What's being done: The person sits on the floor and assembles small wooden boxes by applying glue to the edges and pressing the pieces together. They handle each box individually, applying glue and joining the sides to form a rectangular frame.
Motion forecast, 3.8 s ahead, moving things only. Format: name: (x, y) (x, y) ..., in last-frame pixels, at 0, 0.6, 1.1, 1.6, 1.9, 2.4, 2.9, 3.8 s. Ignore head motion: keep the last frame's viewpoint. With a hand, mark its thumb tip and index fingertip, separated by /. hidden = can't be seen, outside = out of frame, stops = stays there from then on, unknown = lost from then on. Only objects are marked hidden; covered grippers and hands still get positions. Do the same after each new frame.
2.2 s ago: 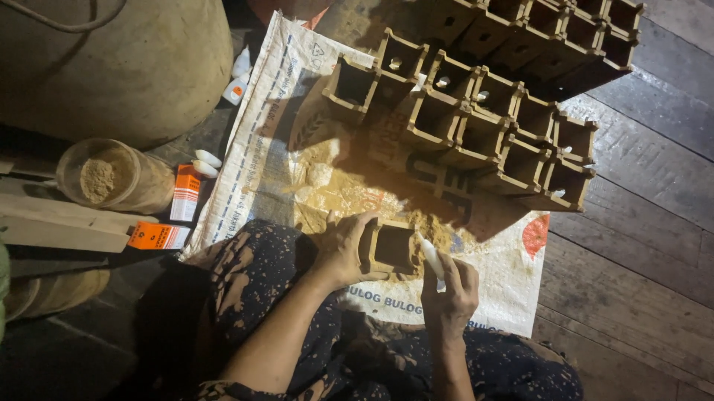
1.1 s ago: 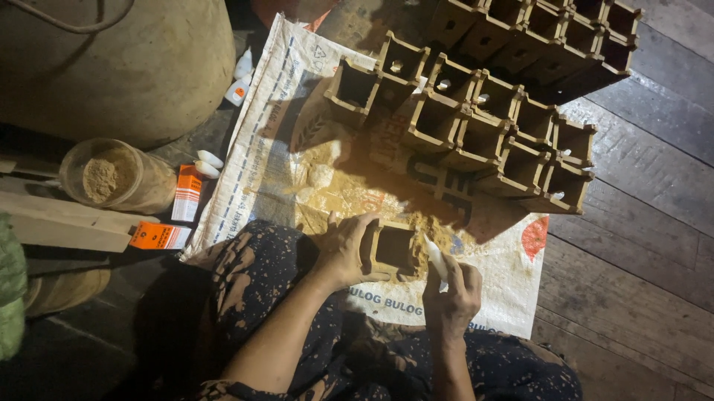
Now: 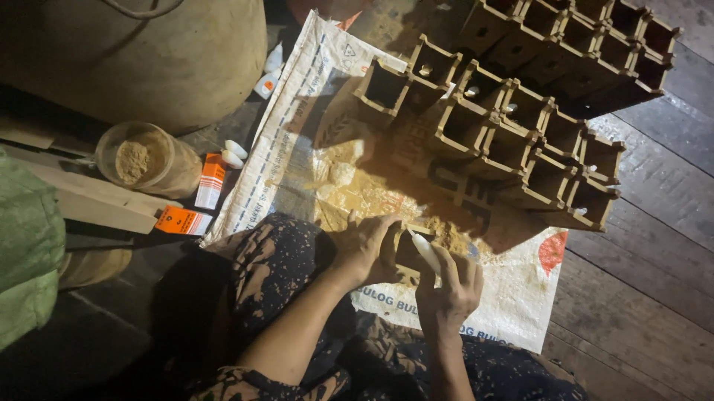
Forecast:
small white glue bottle: (426, 253) (428, 254) (426, 252) (431, 295) (424, 299) (423, 297) (449, 300) (452, 303)
left hand: (365, 253)/(396, 217) (370, 252)/(398, 217) (370, 248)/(397, 216) (369, 267)/(399, 217) (363, 265)/(398, 217) (384, 273)/(400, 216) (390, 275)/(401, 216) (391, 277)/(399, 216)
right hand: (434, 258)/(434, 246) (430, 255)/(438, 246) (433, 256)/(438, 245) (427, 300)/(439, 288) (417, 297)/(428, 287) (417, 294)/(426, 288) (442, 302)/(455, 291) (446, 300)/(459, 296)

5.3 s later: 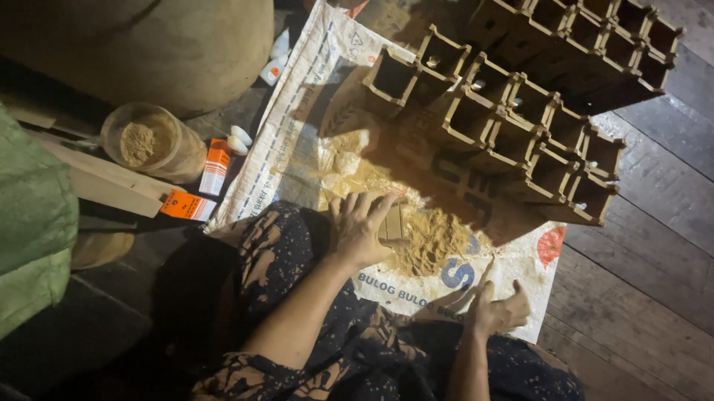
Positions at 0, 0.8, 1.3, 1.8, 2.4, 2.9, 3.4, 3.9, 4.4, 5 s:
small rectangular wooden box: (385, 225) (368, 202) (362, 199) (360, 192) (362, 198) (369, 211) (376, 225) (381, 228) (382, 231) (384, 234)
left hand: (408, 250)/(395, 190) (393, 222)/(378, 171) (388, 223)/(371, 169) (374, 209)/(361, 160) (360, 217)/(366, 168) (364, 232)/(380, 183) (371, 243)/(393, 200) (371, 245)/(400, 204) (370, 244)/(399, 204) (381, 250)/(402, 211)
right hand: (494, 286)/(514, 283) (413, 244)/(406, 236) (390, 239)/(387, 231) (389, 236)/(386, 229) (395, 215)/(404, 207) (412, 248)/(415, 248) (385, 243)/(391, 241) (394, 245)/(401, 236) (417, 264)/(418, 259) (391, 256)/(402, 244)

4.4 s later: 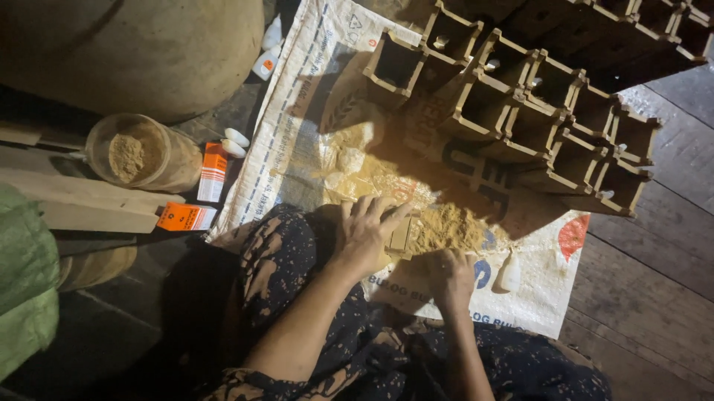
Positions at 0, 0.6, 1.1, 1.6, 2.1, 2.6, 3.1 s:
small white glue bottle: (509, 272) (509, 272) (509, 272) (512, 273) (431, 280) (426, 279) (424, 279)
left hand: (381, 247)/(410, 206) (393, 254)/(413, 213) (388, 258)/(414, 211) (405, 259)/(415, 208) (404, 255)/(407, 200) (391, 254)/(408, 200) (399, 258)/(407, 199)
right hand: (431, 262)/(432, 257) (404, 261)/(415, 246) (428, 250)/(435, 240) (505, 278)/(516, 283) (426, 282)/(434, 272) (422, 280)/(431, 269) (418, 281)/(427, 269)

